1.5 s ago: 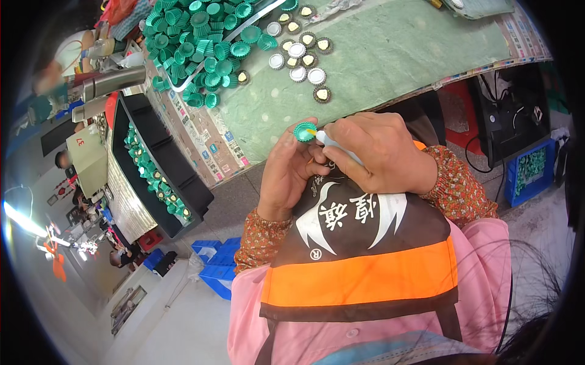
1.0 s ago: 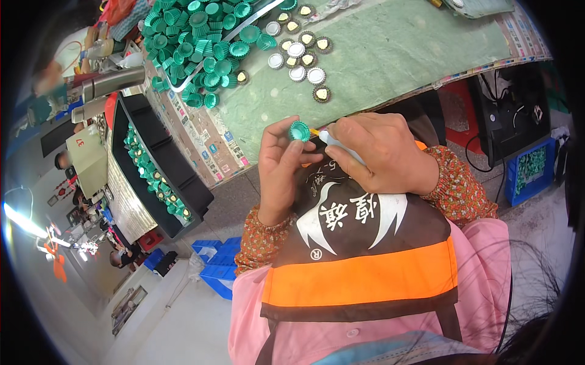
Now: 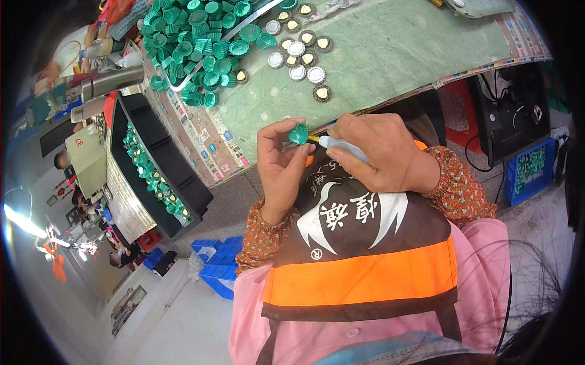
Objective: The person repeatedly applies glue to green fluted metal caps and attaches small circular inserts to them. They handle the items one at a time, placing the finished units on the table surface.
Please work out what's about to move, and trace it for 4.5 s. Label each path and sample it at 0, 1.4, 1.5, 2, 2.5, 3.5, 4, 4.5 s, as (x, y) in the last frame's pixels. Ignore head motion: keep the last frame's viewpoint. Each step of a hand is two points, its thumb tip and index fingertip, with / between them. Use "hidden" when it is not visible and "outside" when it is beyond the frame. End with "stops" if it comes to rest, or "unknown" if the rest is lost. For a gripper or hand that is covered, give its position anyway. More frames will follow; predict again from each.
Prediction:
white glue bottle with yellow nozzle: (347, 149) (385, 14) (385, 10) (394, 15) stops
green fluted cap: (299, 135) (286, 124) (285, 123) (286, 123) (296, 121) (302, 123) (309, 130) (311, 134)
round brown insert with cream heart: (305, 10) (305, 10) (305, 10) (334, 39) (359, 70) (313, 123) (312, 129) (314, 133)
right hand: (337, 154)/(341, 136) (389, 20)/(389, 0) (393, 9)/outside (310, 5)/outside (371, 74)/(384, 72) (329, 134)/(318, 109) (328, 142)/(309, 116) (329, 145)/(316, 122)

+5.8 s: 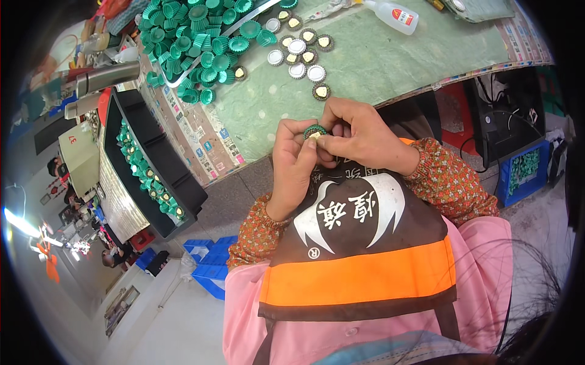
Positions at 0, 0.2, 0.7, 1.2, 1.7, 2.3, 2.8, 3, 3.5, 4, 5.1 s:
white glue bottle with yellow nozzle: (396, 16) (396, 16) (396, 16) (396, 16) (394, 19) (285, 105) (249, 165) (253, 181) (260, 193) (267, 190) (272, 184)
green fluted cap: (314, 132) (313, 130) (313, 134) (153, 163) hidden hidden hidden hidden hidden hidden hidden
black and yellow stick-shaped tool: (435, 4) (435, 4) (435, 4) (435, 4) (435, 4) (435, 4) outside (232, 161) hidden hidden hidden
left hand: (312, 138)/(313, 124) (310, 134)/(311, 121) (310, 136)/(311, 130) (151, 174)/(153, 148) (233, 116)/(231, 93) (298, 107)/(284, 80) (254, 167)/(244, 147) (258, 182)/(247, 165) (265, 192)/(256, 185) (273, 184)/(263, 177) (279, 177)/(270, 172)
right hand: (326, 142)/(335, 131) (326, 137)/(333, 129) (321, 135)/(332, 133) (390, 48)/(394, 31) (394, 31)/(397, 6) (381, 25)/(381, 8) outside (275, 137)/(262, 131) (236, 189)/(255, 182) (243, 187)/(253, 174) (249, 180)/(257, 167)

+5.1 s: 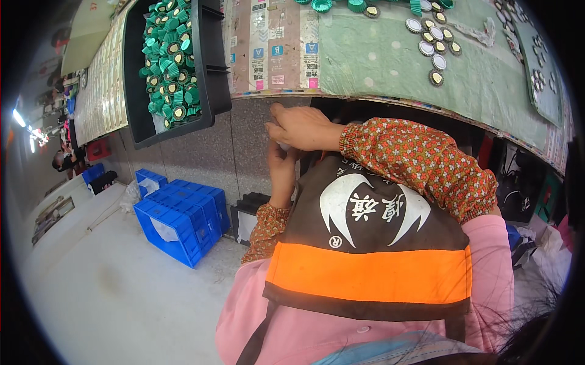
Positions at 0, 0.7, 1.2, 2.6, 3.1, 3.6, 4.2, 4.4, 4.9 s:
white glue bottle with yellow nozzle: (283, 146) (288, 144) (290, 145) (422, 77) (503, 71) (507, 64) (487, 69) (487, 71) (494, 113)
green fluted cap: (416, 6) (416, 6) (416, 6) (416, 6) (416, 6) (449, 36) (440, 78) (430, 72) (409, 72)
left hand: (296, 142)/(288, 132) (301, 143)/(292, 130) (302, 143)/(291, 128) (410, 98)/(404, 64) (435, 52)/(444, 29) (431, 50)/(438, 41) (431, 89)/(430, 66) (423, 80)/(422, 63) (398, 74)/(402, 57)
right hand: (270, 127)/(282, 119) (276, 125)/(287, 117) (277, 125)/(289, 118) (512, 70)/(523, 59) (481, 77)/(476, 63) (476, 62)/(473, 56) (449, 73)/(451, 61) (451, 79)/(455, 62) (451, 123)/(463, 104)

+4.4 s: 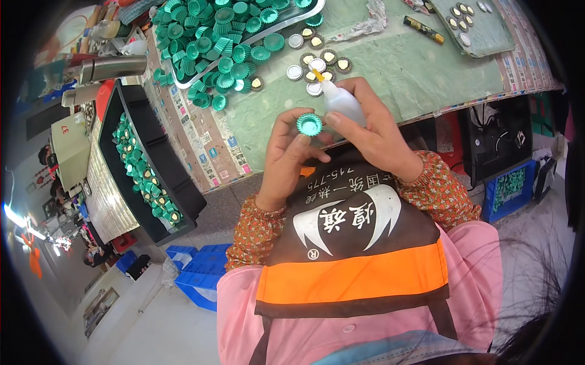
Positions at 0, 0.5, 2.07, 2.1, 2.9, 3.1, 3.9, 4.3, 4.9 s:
white glue bottle with yellow nozzle: (342, 105) (355, 157) (399, 80) (400, 78) (412, 48) (416, 52) stops
green fluted cap: (309, 125) (296, 132) (285, 138) (286, 138) (272, 130) (273, 125) (281, 135) (295, 128) (305, 133)
round brown insert with cream heart: (326, 77) (326, 77) (326, 77) (326, 77) (326, 77) (326, 77) (326, 77) (326, 77) (349, 112)
left hand: (308, 135)/(309, 110) (288, 140)/(294, 112) (294, 147)/(278, 122) (294, 146)/(279, 120) (283, 142)/(274, 107) (261, 133)/(267, 103) (263, 138)/(275, 113) (283, 134)/(295, 112) (295, 142)/(305, 115)
right hand: (331, 120)/(334, 93) (343, 166)/(346, 142) (392, 87)/(393, 66) (394, 85)/(395, 64) (411, 53)/(417, 34) (384, 73)/(385, 58) (366, 101)/(357, 92) (387, 104)/(382, 93) (359, 125)/(359, 103)

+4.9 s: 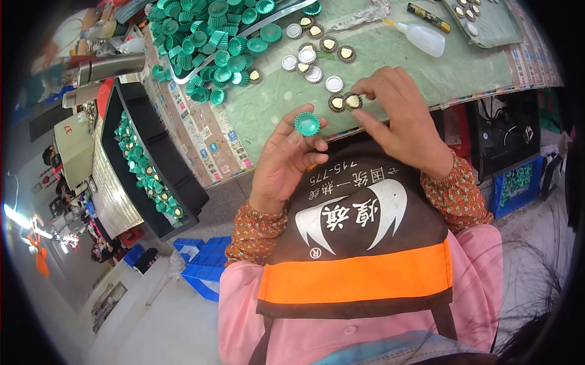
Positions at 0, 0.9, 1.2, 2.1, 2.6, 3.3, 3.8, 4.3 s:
white glue bottle with yellow nozzle: (423, 39) (423, 39) (423, 39) (423, 39) (423, 39) (420, 39) (415, 44) (390, 78)
green fluted cap: (307, 124) (314, 133) (314, 135) (317, 143) (314, 143) hidden hidden hidden
round brown insert with cream heart: (353, 101) (320, 136) (318, 136) (317, 146) (315, 147) hidden hidden hidden
green fluted cap: (240, 78) (240, 78) (240, 78) (240, 78) (240, 78) (240, 78) (242, 77) (276, 97)
left hand: (296, 134)/(307, 106) (310, 141)/(316, 116) (317, 142)/(319, 117) (318, 146)/(317, 133) (313, 145)/(314, 134) (141, 165)/(144, 140) (250, 83)/(233, 73) (231, 87)/(228, 79)
right hand: (363, 115)/(363, 92) (334, 150)/(329, 130) (330, 151)/(332, 138) (324, 148)/(331, 145) (325, 146)/(332, 145) (422, 48)/(428, 21) (417, 50)/(417, 28) (391, 81)/(377, 63)

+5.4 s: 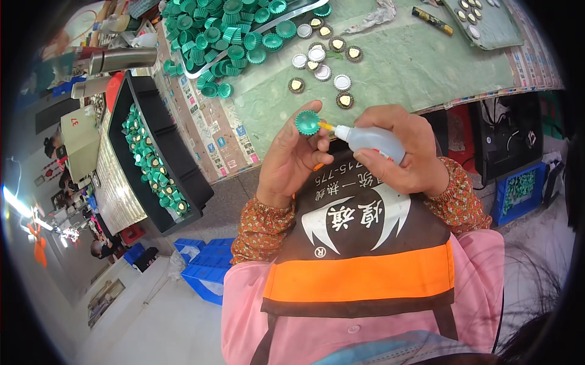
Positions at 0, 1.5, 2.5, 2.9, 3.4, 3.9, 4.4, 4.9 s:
white glue bottle with yellow nozzle: (375, 143) (408, 76) (424, 42) stops
green fluted cap: (307, 122) (304, 122) (288, 111) (298, 116) (312, 120) (319, 128) (320, 132) (322, 132)
round brown insert with cream heart: (354, 54) (354, 54) (355, 54) (365, 67) (344, 104) (326, 129) (327, 133) (326, 134)
left hand: (286, 122)/(314, 104) (305, 131)/(299, 108) (286, 122)/(282, 95) (286, 122)/(300, 101) (299, 127)/(313, 102) (309, 133)/(321, 110) (313, 135)/(323, 113) (319, 138)/(324, 116)
right hand: (361, 151)/(362, 125) (401, 82)/(401, 63) (372, 62)/(363, 45) (371, 76)/(372, 59) (353, 118)/(352, 96) (337, 141)/(334, 120) (338, 145)/(338, 127) (334, 150)/(335, 131)

